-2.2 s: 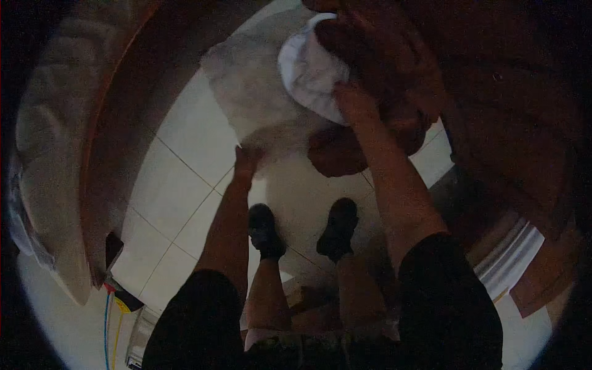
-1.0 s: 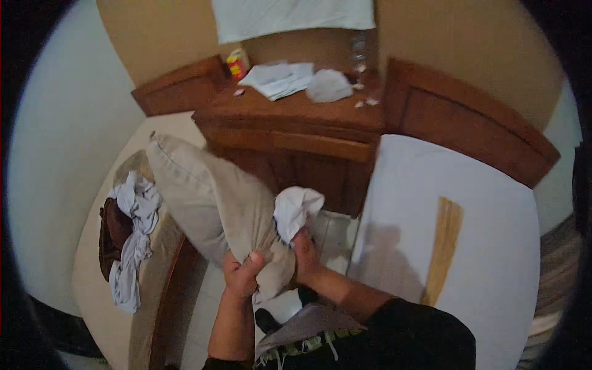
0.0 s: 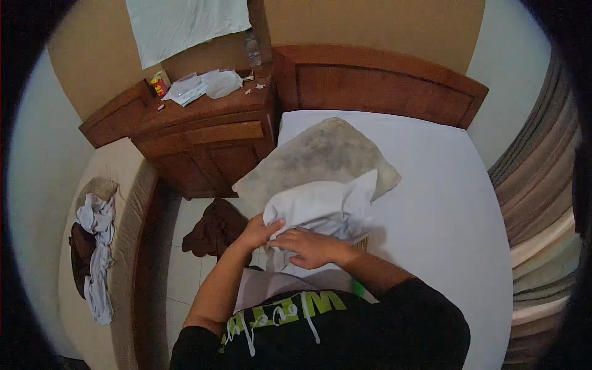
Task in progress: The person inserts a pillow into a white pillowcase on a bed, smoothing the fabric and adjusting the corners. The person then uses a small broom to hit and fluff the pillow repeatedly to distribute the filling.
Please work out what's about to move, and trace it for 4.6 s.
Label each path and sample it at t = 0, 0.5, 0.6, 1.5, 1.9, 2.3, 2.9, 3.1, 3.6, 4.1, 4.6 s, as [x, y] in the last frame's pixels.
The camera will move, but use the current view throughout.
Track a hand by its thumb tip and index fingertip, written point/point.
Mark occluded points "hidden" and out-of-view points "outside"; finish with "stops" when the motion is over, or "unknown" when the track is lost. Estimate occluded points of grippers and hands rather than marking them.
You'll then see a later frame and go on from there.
white pillowcase: [319, 211] [284, 224] [285, 225] [198, 239] [182, 277] [165, 263] [151, 277] [153, 282] [159, 309] [173, 331] [168, 330]
small straw broom with green handle: [361, 264] [358, 240] [366, 238] [457, 277] [457, 277] hidden hidden hidden hidden hidden hidden
left hand: [278, 217]/[278, 216] [218, 198]/[224, 192] [226, 204]/[230, 199] [127, 225]/[136, 218] [134, 245]/[145, 238] [156, 257]/[144, 247] [138, 283]/[141, 282] [141, 295]/[140, 290] [142, 316]/[134, 307] [132, 363]/[131, 360] [165, 331]/[148, 326]
right hand: [294, 257]/[276, 243] [350, 231]/[370, 211] [356, 230]/[376, 211] [249, 193]/[245, 190] [188, 252]/[181, 235] [167, 241]/[169, 238] [183, 254]/[180, 251] [187, 240]/[185, 236] [176, 277]/[160, 272] [145, 263]/[134, 259] [127, 311]/[118, 306]

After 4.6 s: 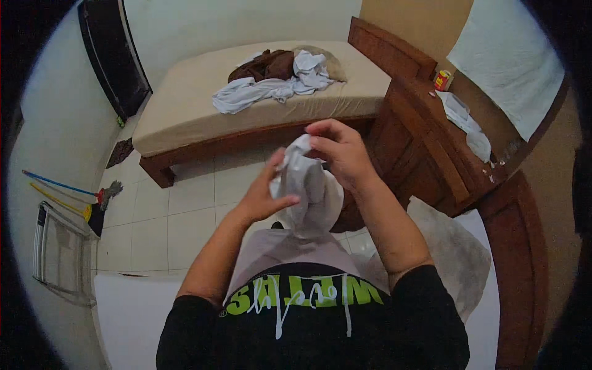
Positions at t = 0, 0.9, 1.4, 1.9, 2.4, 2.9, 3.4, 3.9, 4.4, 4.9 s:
white pillowcase: [307, 190] [299, 195] [308, 203] [290, 186] [297, 178] [280, 196] [308, 216] [288, 198] [303, 195] [313, 181]
left hand: [290, 183]/[286, 162] [238, 178]/[230, 163] [287, 194]/[287, 189] [248, 151]/[245, 152] [267, 160]/[270, 150] [252, 154]/[271, 154] [295, 205]/[297, 174] [266, 176]/[277, 183] [211, 183]/[220, 179] [290, 210]/[285, 197]
right hand: [311, 141]/[306, 129] [358, 165]/[336, 171] [327, 193]/[323, 174] [334, 163]/[332, 158] [325, 157]/[319, 138] [312, 183]/[314, 153] [302, 190]/[296, 187] [309, 208]/[311, 191] [390, 157]/[382, 155] [332, 144]/[316, 139]

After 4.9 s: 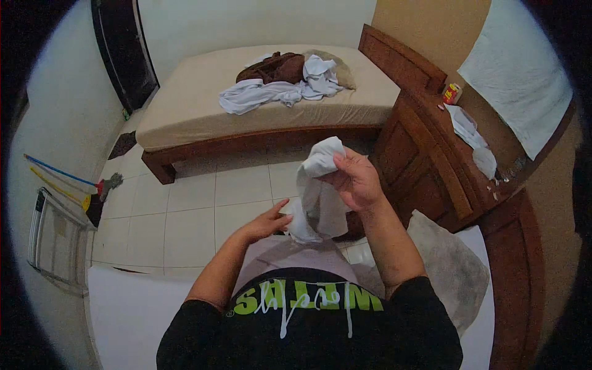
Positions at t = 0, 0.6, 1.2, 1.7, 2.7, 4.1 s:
white pillowcase: [319, 192] [326, 205] [328, 209] [344, 207] [323, 187] [321, 178]
left hand: [292, 218]/[287, 204] [230, 192]/[242, 188] [260, 196]/[257, 185] [313, 222]/[309, 203] [237, 156]/[235, 150] [269, 189]/[275, 193]
right hand: [341, 155]/[324, 148] [450, 189]/[446, 183] [384, 169]/[381, 161] [380, 171]/[377, 156] [435, 168]/[439, 159] [364, 138]/[368, 123]

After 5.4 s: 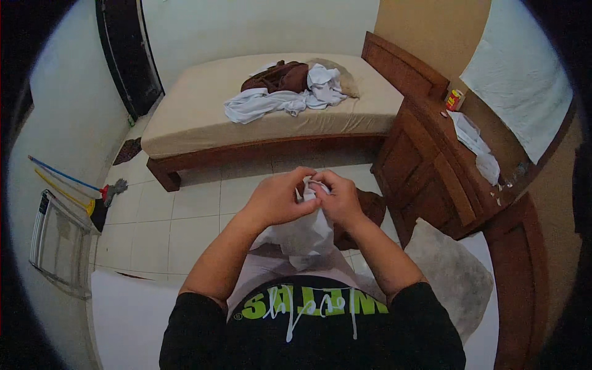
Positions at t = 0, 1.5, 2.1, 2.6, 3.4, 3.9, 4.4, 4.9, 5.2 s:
stained grey pillow: [449, 276] [449, 276] [449, 276] [432, 288] [507, 247] [441, 238] [443, 241] [397, 255] [366, 251]
white pillowcase: [303, 229] [320, 189] [348, 213] [360, 224] [349, 195] [336, 206] [363, 210] [316, 196] [295, 229]
left hand: [311, 196]/[309, 180] [230, 160]/[226, 156] [280, 178]/[283, 175] [351, 169]/[354, 176] [348, 151]/[353, 152] [350, 160]/[354, 164] [401, 175]/[404, 180] [351, 202]/[349, 199] [310, 214]/[311, 212]
right hand: [314, 186]/[316, 179] [408, 156]/[405, 143] [412, 218]/[409, 210] [469, 324]/[468, 340] [544, 254]/[549, 243] [485, 235]/[495, 223] [426, 221]/[446, 209] [319, 230]/[325, 209] [353, 260]/[355, 235]

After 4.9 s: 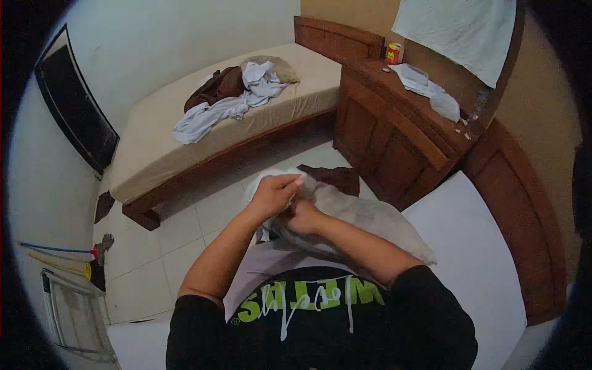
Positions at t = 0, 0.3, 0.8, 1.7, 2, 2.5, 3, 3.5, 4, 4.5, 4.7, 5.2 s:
stained grey pillow: [356, 222] [328, 227] [314, 226] [284, 232] [285, 226] [277, 195] [298, 116] [411, 277] [398, 298] [414, 328] [417, 334] [402, 312]
white pillowcase: [264, 190] [258, 228] [247, 212] [237, 250] [235, 202] [243, 159] [253, 114] [384, 164] [407, 233] [408, 232] [406, 228] [386, 228]
left hand: [297, 184]/[297, 182] [266, 208]/[269, 206] [272, 221]/[273, 214] [248, 215]/[242, 217] [262, 194]/[261, 194] [249, 207]/[249, 208] [295, 133]/[300, 133] [431, 246]/[442, 245] [351, 246]/[355, 233] [376, 250]/[377, 240] [389, 253]/[391, 245] [360, 254]/[361, 241]
right hand: [281, 221]/[280, 199] [328, 239]/[322, 214] [286, 251]/[284, 243] [292, 210]/[305, 206] [280, 216]/[287, 211] [253, 226]/[256, 225] [277, 159]/[281, 155] [418, 256]/[430, 257] [407, 288]/[420, 283] [418, 283]/[434, 272] [420, 279]/[436, 270] [412, 266]/[424, 258]

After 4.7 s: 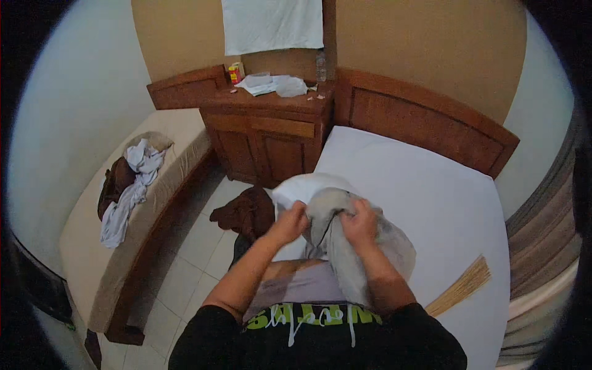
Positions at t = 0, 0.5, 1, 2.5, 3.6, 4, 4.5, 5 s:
stained grey pillow: [356, 242] [348, 244] [358, 245] [355, 231] [371, 224] [345, 256] [360, 256] [352, 250]
white pillowcase: [303, 190] [294, 202] [296, 213] [295, 221] [318, 168] [302, 208] [300, 219] [305, 233]
left hand: [305, 215]/[302, 208] [290, 234]/[283, 224] [305, 247]/[303, 245] [310, 203]/[310, 195] [329, 212]/[336, 199] [299, 253]/[301, 242] [327, 273]/[329, 266] [300, 206]/[295, 201]
right hand: [342, 215]/[349, 200] [335, 213]/[341, 201] [318, 216]/[327, 185] [344, 241]/[351, 241] [398, 269]/[391, 247] [355, 240]/[357, 223] [336, 223]/[335, 208] [325, 236]/[322, 232]

